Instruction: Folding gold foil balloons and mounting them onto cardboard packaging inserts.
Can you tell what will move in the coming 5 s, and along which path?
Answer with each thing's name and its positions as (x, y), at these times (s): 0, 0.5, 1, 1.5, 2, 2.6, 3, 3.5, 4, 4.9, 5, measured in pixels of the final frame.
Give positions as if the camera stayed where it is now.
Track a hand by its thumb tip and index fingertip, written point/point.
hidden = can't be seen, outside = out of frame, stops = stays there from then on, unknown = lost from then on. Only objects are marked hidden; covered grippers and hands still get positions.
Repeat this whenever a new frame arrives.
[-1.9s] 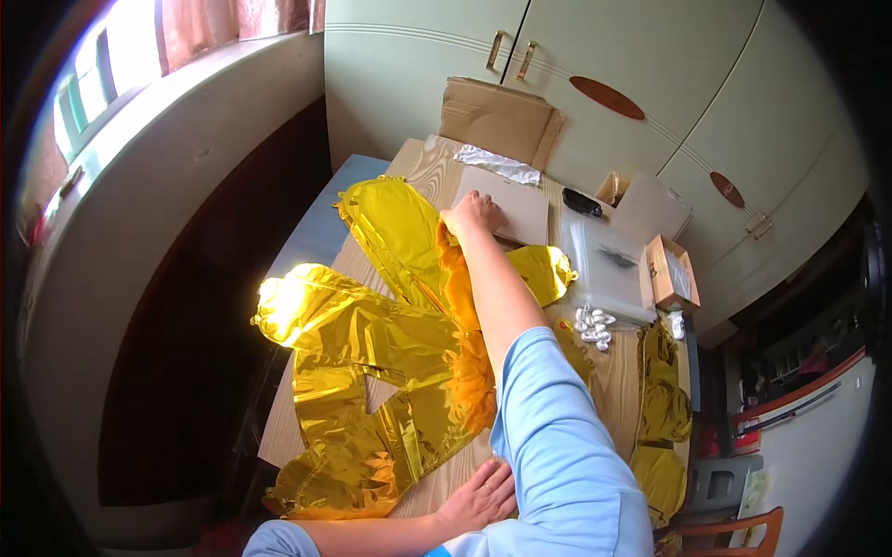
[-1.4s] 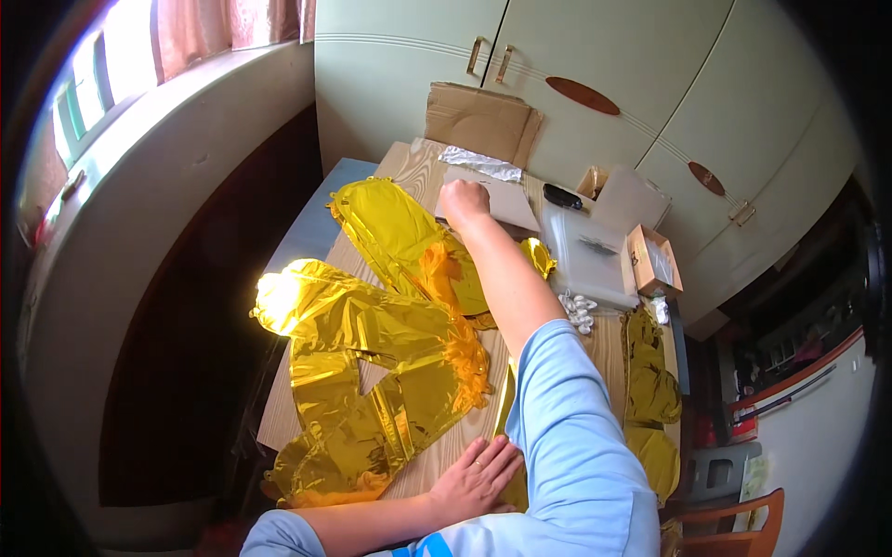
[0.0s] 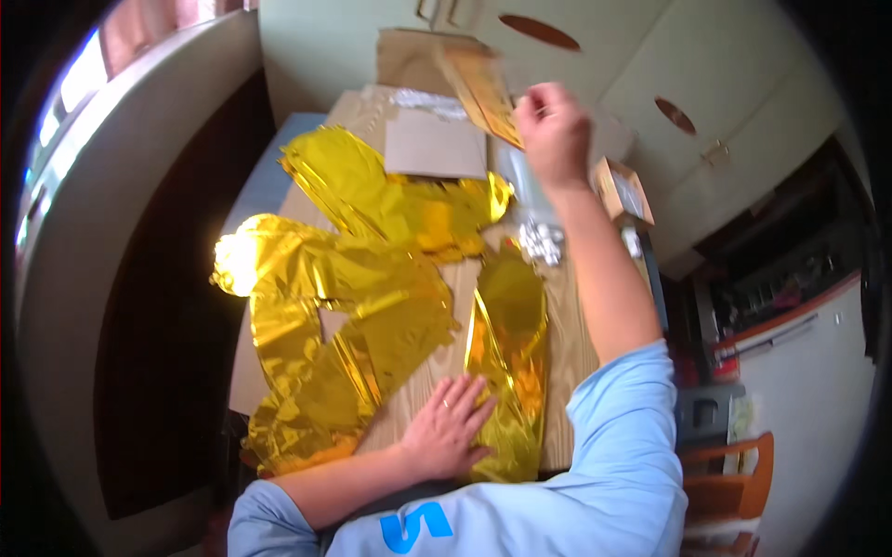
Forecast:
cardboard insert printed FALL: (481, 95) (513, 396) (514, 398) (511, 410) (507, 421) (502, 413) (507, 425) (499, 411) (535, 440) (521, 434) (523, 437)
folded gold foil balloon: (507, 359) (507, 359) (507, 359) (490, 445) (492, 460) (500, 444) (496, 404) (490, 394) (495, 413) (517, 406) (516, 405)
left hand: (491, 451)/(493, 397) (454, 467)/(462, 447) (438, 467)/(479, 435) (443, 464)/(473, 443) (451, 471)/(470, 459) (450, 455)/(453, 444) (449, 452)/(447, 417) (443, 469)/(468, 456) (484, 513)/(505, 508) (464, 475)/(498, 454) (458, 474)/(493, 456)
right hand: (521, 101)/(526, 97) (548, 429)/(535, 427) (550, 462)/(555, 447) (535, 469)/(530, 457) (533, 480)/(526, 467) (536, 444)/(551, 423) (537, 450)/(567, 447) (488, 466)/(496, 443) (519, 483)/(523, 470) (551, 458)/(531, 466) (562, 463)/(551, 466)

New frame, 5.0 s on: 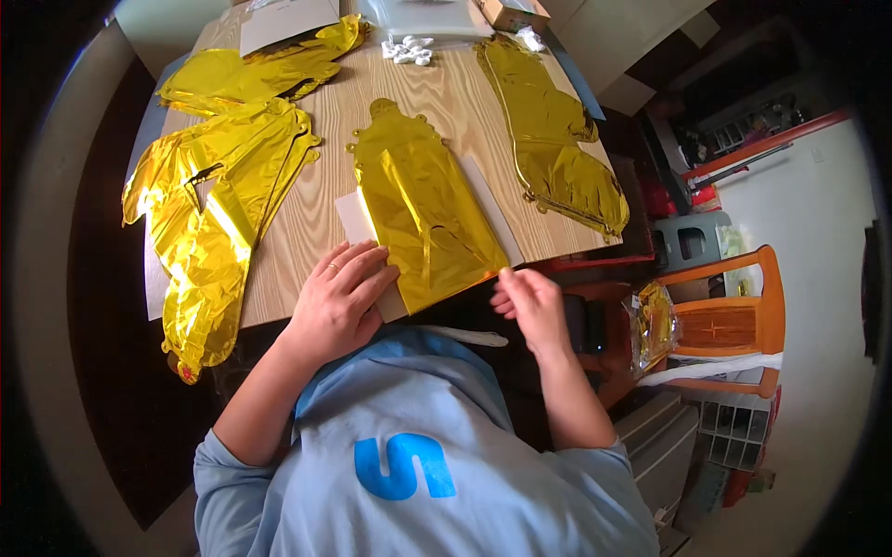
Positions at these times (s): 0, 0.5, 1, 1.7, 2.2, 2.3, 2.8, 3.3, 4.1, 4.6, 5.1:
cardboard insert printed FALL: (428, 237) (420, 251) (414, 243) (392, 229) (389, 231) (389, 231) (387, 227) (389, 225) (386, 223) (387, 231) (387, 230)
folded gold foil balloon: (422, 212) (412, 225) (403, 210) (406, 250) (404, 249) (402, 248) (398, 245) (400, 241) (386, 224) (385, 220) (383, 215)
left hand: (369, 306)/(396, 268) (333, 310)/(363, 282) (300, 257)/(322, 225) (318, 278)/(347, 253) (313, 304)/(341, 261) (317, 310)/(342, 261) (368, 310)/(364, 282) (364, 307)/(360, 277) (358, 306)/(355, 280) (351, 308)/(353, 286) (350, 306)/(352, 289)
right hand: (502, 269)/(497, 281) (519, 282)/(523, 238) (494, 261)/(505, 206) (443, 289)/(429, 281) (443, 308)/(432, 302) (442, 306)/(432, 299) (434, 301)/(423, 293) (446, 308)/(448, 304) (462, 280)/(456, 259) (459, 285)/(455, 267) (452, 281)/(442, 264)

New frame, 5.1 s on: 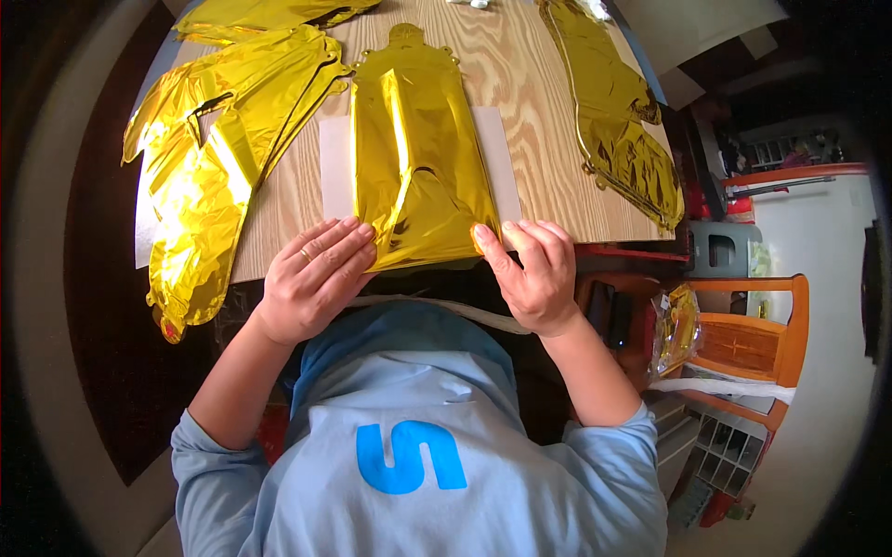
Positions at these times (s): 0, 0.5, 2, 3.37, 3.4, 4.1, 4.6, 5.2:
cardboard insert printed FALL: (420, 181) (417, 182) (445, 162) (445, 162) (445, 162) (532, 80) (515, 169) (453, 202)
folded gold foil balloon: (418, 162) (418, 167) (442, 130) (446, 115) (447, 117) (441, 137) (418, 126) (441, 140)
left hand: (364, 267)/(370, 246) (363, 263)/(365, 250) (412, 249)/(444, 203) (477, 248)/(473, 158) (483, 264)/(479, 175) (444, 273)/(463, 200) (407, 243)/(424, 192) (407, 227)/(404, 146)
right hand: (490, 251)/(483, 229) (496, 252)/(493, 227) (430, 281)/(398, 243) (543, 165)/(545, 152) (541, 154)/(546, 153) (571, 95)/(571, 105) (554, 171)/(559, 181) (549, 191)/(564, 198)

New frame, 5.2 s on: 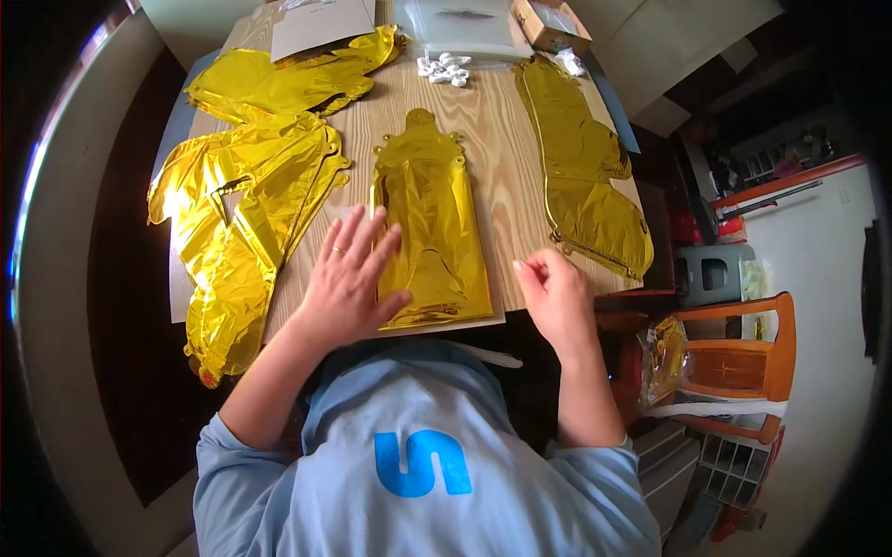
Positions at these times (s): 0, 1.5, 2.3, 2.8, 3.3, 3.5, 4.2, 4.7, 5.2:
cardboard insert printed FALL: (439, 278) (430, 362) (429, 365) (425, 365) (424, 299) (412, 308) stops
folded gold foil balloon: (428, 227) (428, 303) (434, 306) (422, 301) (417, 248) (414, 247) (411, 243) stops
left hand: (404, 299)/(398, 233) (373, 309)/(361, 244) (382, 319)/(373, 245) (368, 313)/(368, 269) (364, 247)/(360, 210) (357, 251)/(350, 209) (404, 347)/(416, 298) (393, 338)/(410, 321) (381, 338)/(403, 317)
right hand: (518, 264)/(531, 268) (508, 324)/(493, 307) (497, 308)/(497, 267) (510, 313)/(522, 274) (492, 313)/(490, 327) (486, 315)/(480, 329) (483, 304)/(480, 317) (490, 301)/(486, 314) (490, 299)/(505, 312)

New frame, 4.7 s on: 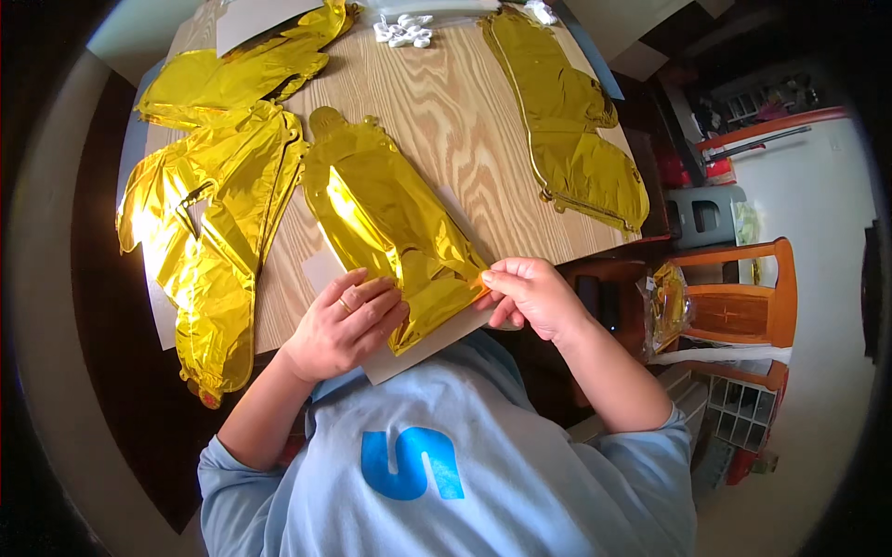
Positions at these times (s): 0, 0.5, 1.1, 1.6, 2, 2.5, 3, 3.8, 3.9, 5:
left hand: (387, 327)/(402, 306) (375, 327)/(394, 302) (444, 282)/(468, 235) (428, 238)/(445, 201) (378, 342)/(368, 314) (386, 332)/(379, 310) (374, 324)/(383, 320) (365, 326)/(372, 318) (364, 326)/(373, 318) (376, 346)/(373, 343)
right hand: (484, 272)/(481, 285) (484, 270)/(501, 281) (486, 274)/(494, 260) (483, 275)/(489, 253) (480, 271)/(486, 256) (481, 270)/(487, 255) (498, 269)/(504, 269) (488, 271)/(479, 274) stops

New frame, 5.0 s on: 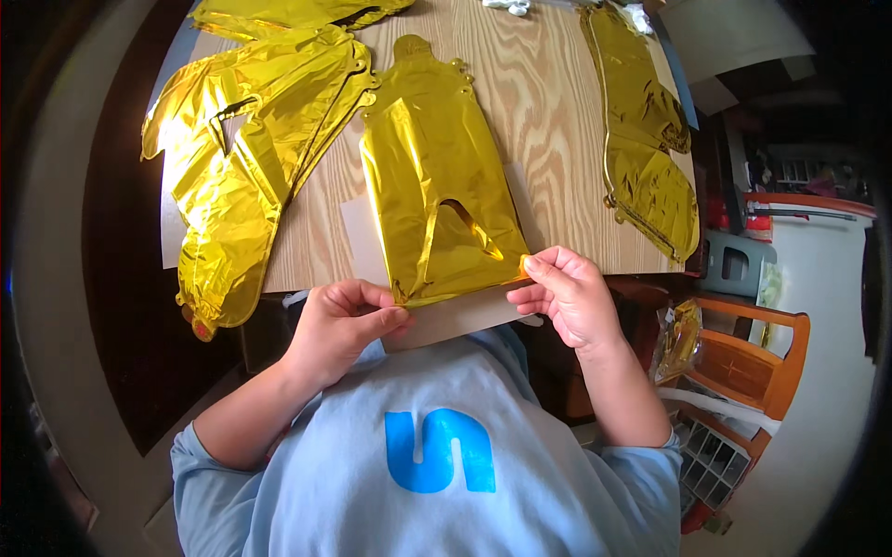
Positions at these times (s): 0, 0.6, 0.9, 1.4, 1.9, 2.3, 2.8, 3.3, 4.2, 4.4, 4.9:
left hand: (398, 312)/(394, 309) (394, 313)/(395, 311) (395, 313)/(396, 314) (383, 283)/(395, 286) (399, 287)/(397, 271) (399, 289)/(359, 216) (399, 284)/(361, 192) (403, 288)/(430, 260) (395, 311)/(432, 288) (393, 317)/(423, 291) (376, 329)/(399, 303)
right hand: (529, 257)/(527, 264) (524, 263)/(526, 254) (524, 260)/(524, 252) (524, 258)/(531, 250) (522, 257)/(526, 247) (524, 256)/(533, 239) (524, 253)/(529, 240) (516, 263)/(514, 242) (460, 318)/(444, 269) (461, 315)/(445, 270) (459, 318)/(435, 275)

